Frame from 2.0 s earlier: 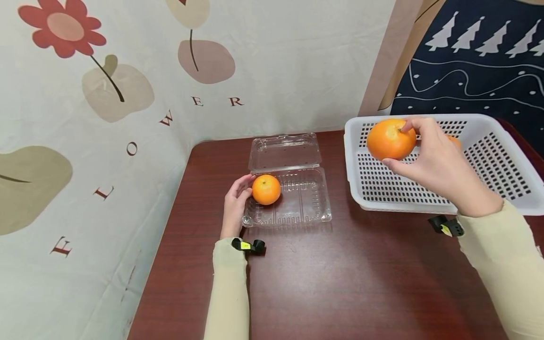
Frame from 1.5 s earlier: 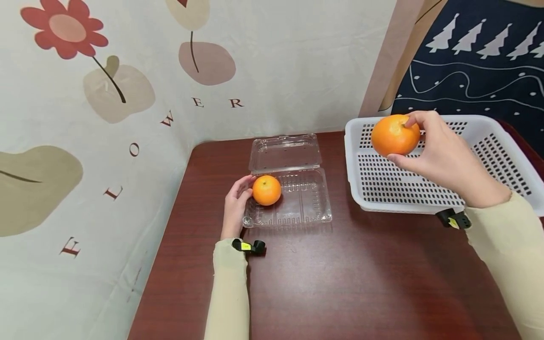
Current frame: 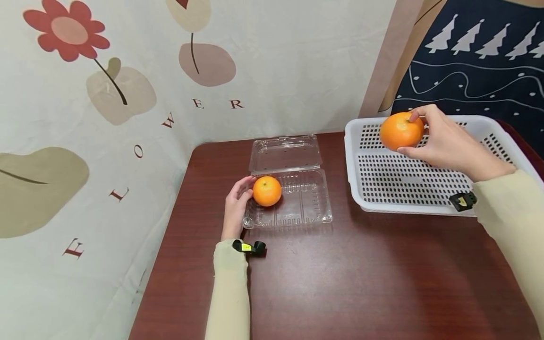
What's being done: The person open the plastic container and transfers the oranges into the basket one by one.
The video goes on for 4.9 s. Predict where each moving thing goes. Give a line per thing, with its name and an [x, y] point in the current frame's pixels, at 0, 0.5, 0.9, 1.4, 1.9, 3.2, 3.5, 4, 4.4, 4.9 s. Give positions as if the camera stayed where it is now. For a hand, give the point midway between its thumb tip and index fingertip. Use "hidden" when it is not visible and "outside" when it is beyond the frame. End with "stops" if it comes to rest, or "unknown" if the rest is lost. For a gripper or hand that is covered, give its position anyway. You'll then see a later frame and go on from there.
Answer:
orange: [402, 132] [404, 133] [405, 134] [403, 137] [402, 141] [394, 148] stops
right hand: [400, 132] [401, 132] [401, 132] [399, 132] [396, 138] [388, 144] stops

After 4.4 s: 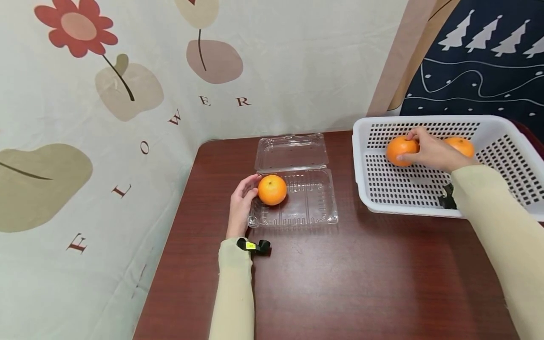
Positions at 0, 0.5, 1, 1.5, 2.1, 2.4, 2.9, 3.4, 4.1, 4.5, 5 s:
right hand: [397, 146] [397, 146] [397, 146] [399, 145] [400, 147] [402, 145] [405, 141] [402, 139] [391, 138] [387, 143] [379, 147]

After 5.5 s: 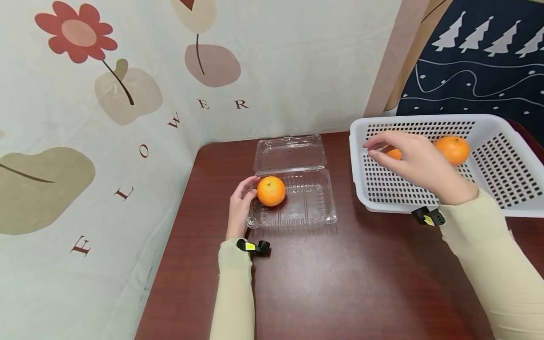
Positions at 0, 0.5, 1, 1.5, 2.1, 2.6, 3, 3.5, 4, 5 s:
right hand: [362, 152] [350, 158] [337, 165] [331, 168] [326, 168] [320, 169] [315, 170] [309, 175] [298, 182] [277, 196]

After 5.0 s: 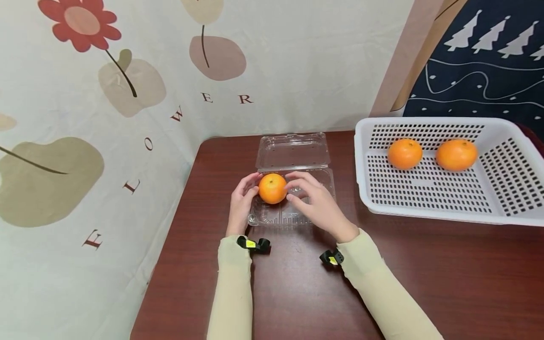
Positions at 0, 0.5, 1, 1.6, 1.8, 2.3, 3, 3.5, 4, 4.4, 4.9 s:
right hand: [278, 195] [275, 199] [272, 199] [274, 191] [274, 190] [273, 189] [270, 189] [268, 187] [266, 190] stops

